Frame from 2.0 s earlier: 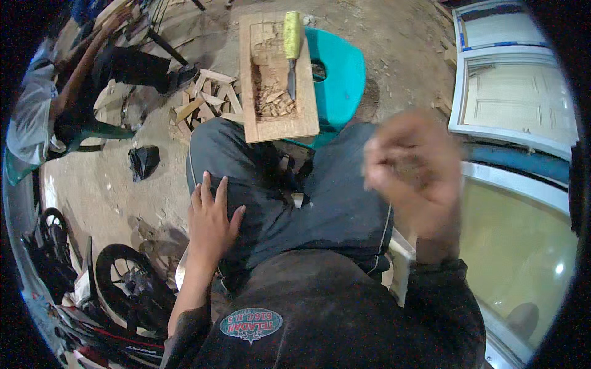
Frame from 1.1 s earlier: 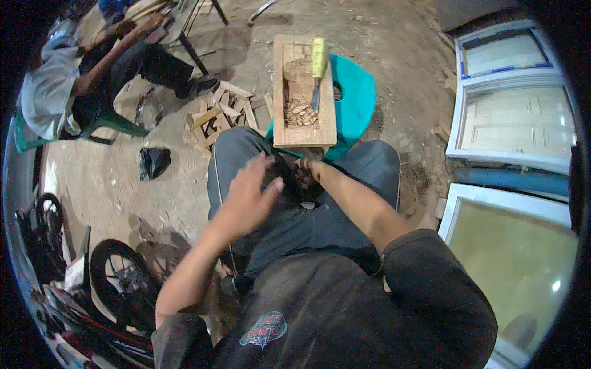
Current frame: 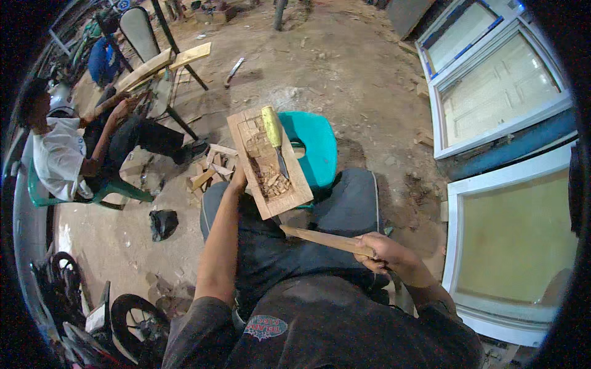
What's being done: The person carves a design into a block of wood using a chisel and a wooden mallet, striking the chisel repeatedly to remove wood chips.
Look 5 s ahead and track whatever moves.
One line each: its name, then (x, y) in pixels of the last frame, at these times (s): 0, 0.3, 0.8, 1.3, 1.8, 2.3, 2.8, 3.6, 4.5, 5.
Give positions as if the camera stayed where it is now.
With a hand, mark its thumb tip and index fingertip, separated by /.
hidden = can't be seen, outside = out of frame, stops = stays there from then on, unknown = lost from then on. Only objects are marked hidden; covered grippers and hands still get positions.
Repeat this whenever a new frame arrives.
carved wooden block: (269, 163) (270, 163) (267, 164) (265, 166) (268, 170) (276, 165) (285, 163) (274, 170) stops
yellow-handled chisel: (276, 141) (276, 141) (276, 141) (276, 141) (276, 141) (276, 141) (276, 141) (283, 141) (253, 123) (258, 123)
wooden-handled hammer: (328, 240) (330, 246) (332, 244) (332, 242) (335, 234) (334, 242) (371, 216) (354, 192) (353, 198) (346, 196)
left hand: (247, 152)/(258, 159) (250, 153)/(260, 160) (253, 148)/(262, 154) (251, 147)/(261, 152) (250, 152)/(260, 155) (250, 154)/(244, 153) (265, 142)/(255, 135) (289, 129)/(272, 127) (271, 109)/(264, 109) (280, 110)/(274, 113)
right hand: (359, 241)/(361, 256) (349, 244)/(353, 260) (350, 249)/(345, 257) (354, 249)/(340, 252) (379, 245)/(360, 238) (377, 261)/(365, 253) (451, 237)/(451, 235) (380, 237)/(359, 219) (377, 215)/(357, 223) (356, 235)/(348, 222)

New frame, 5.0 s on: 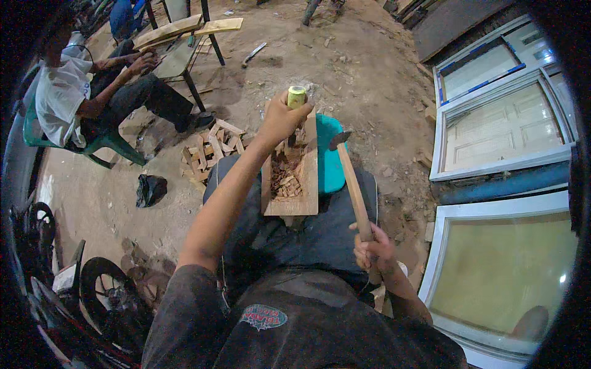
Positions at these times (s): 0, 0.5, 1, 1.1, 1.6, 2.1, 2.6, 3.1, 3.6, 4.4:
yellow-handled chisel: (295, 113) (298, 114) (304, 114) (305, 114) (302, 113) (292, 109) (296, 109) (297, 108) (295, 112) (307, 115)
wooden-handled hammer: (358, 203) (390, 170) (416, 116) (411, 119) (374, 129) (373, 117) (378, 106) (399, 86) (416, 93) (394, 118)
left hand: (314, 105)/(306, 106) (317, 107)/(308, 112) (324, 110)/(316, 115) (324, 109)/(316, 114) (324, 107)/(315, 114) (315, 100)/(308, 107) (313, 101)/(307, 108) (314, 105)/(309, 111) (315, 109)/(310, 116) (324, 112)/(317, 120)
right hand: (362, 241)/(355, 227) (390, 204)/(384, 185) (407, 146)/(409, 130) (404, 145)/(406, 128) (390, 140)/(391, 124) (384, 133)/(386, 119) (385, 118)/(388, 103) (393, 109)/(399, 100) (408, 113)/(406, 102) (397, 142)/(396, 132)

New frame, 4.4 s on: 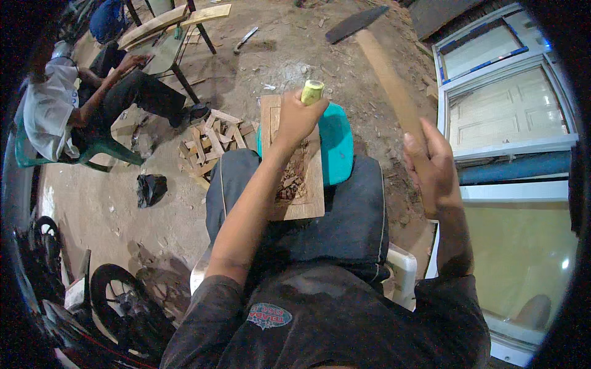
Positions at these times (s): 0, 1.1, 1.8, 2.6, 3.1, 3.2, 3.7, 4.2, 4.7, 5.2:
carved wooden block: (295, 160) (295, 160) (295, 160) (295, 160) (295, 160) (295, 160) (295, 160) (301, 187) (303, 188) (303, 198)
yellow-handled chisel: (307, 107) (308, 109) (308, 110) (308, 116) (311, 116) (308, 117) (309, 116) (293, 123) (284, 122) (285, 132)
wooden-handled hammer: (404, 106) (397, 112) (464, 100) (468, 102) (432, 115) (384, 135) (374, 148) (332, 172) (332, 176) (332, 189)
left hand: (325, 99)/(318, 108) (324, 103)/(317, 110) (324, 106)/(317, 113) (323, 111)/(317, 118) (324, 112)/(319, 118) (324, 112)/(319, 118) (324, 110)/(319, 117) (310, 101)/(305, 110) (297, 96)/(291, 102) (297, 106)/(291, 113)
right hand: (408, 132)/(406, 121) (404, 132)/(405, 120) (437, 128)/(423, 123) (445, 127)/(434, 121) (418, 146)/(420, 128) (402, 154)/(412, 133) (358, 170)/(368, 166) (312, 192)/(333, 183) (317, 200)/(335, 189) (318, 215)/(335, 207)

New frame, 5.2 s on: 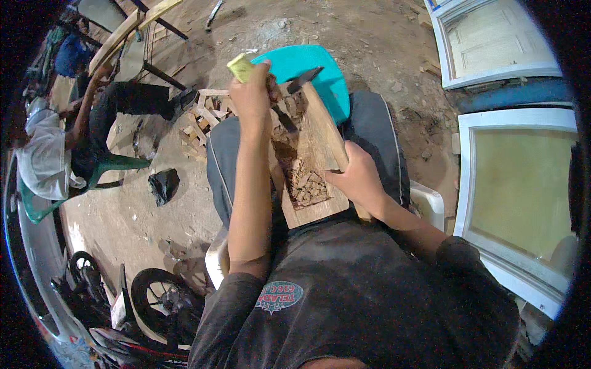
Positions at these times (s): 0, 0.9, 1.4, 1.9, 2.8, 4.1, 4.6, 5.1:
yellow-handled chisel: (262, 92) (300, 97) (306, 99) (308, 101) (300, 104) (317, 118) (271, 126) (302, 75)
wooden-handled hammer: (333, 138) (369, 67) (425, 44) (448, 51) (368, 77) (409, 74) (393, 139) (384, 142)
left hand: (266, 62)/(263, 70) (317, 84)/(311, 93) (325, 88)/(319, 97) (329, 94)/(322, 100) (319, 93)/(312, 103) (329, 114)/(325, 120) (286, 102)/(286, 115) (320, 54)/(310, 67)
right hand: (324, 170)/(342, 157) (385, 81)/(377, 75) (423, 53)/(410, 65) (438, 57)/(426, 48) (386, 75)/(386, 56) (403, 81)/(402, 65) (388, 140)/(386, 148) (376, 147)/(377, 156)

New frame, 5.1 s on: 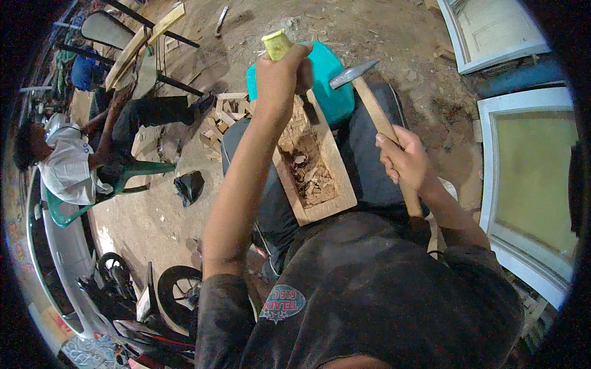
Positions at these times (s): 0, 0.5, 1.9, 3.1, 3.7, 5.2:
yellow-handled chisel: (292, 72) (268, 114) (293, 116) (295, 112) (268, 107) (293, 116)
wooden-handled hammer: (386, 131) (386, 133) (364, 85) (419, 27) (423, 59) (368, 91)
left hand: (306, 49)/(298, 63) (286, 88)/(281, 103) (314, 105)/(307, 113) (315, 104)/(309, 109) (287, 94)/(287, 101) (316, 105)/(309, 114)
right hand: (378, 137)/(381, 145) (377, 137)/(379, 144) (369, 86)/(364, 71) (397, 33)/(391, 33) (402, 56)/(399, 58) (347, 95)/(346, 90)

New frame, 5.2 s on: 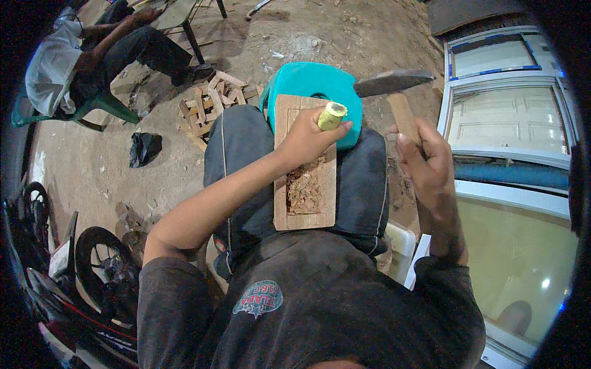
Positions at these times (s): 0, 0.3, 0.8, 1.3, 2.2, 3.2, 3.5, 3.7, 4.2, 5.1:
wooden-handled hammer: (411, 140) (401, 142) (412, 136) (469, 140) (423, 145) (451, 122) (416, 126) (461, 124) (415, 127) (403, 128)
right hand: (398, 135)/(392, 131) (391, 138)/(385, 137) (410, 124)/(409, 115) (466, 125)/(451, 123) (421, 123)/(417, 119) (456, 90)/(440, 91) (407, 110)/(407, 105) (461, 89)/(449, 90) (402, 121)/(402, 113) (398, 110)/(398, 108)

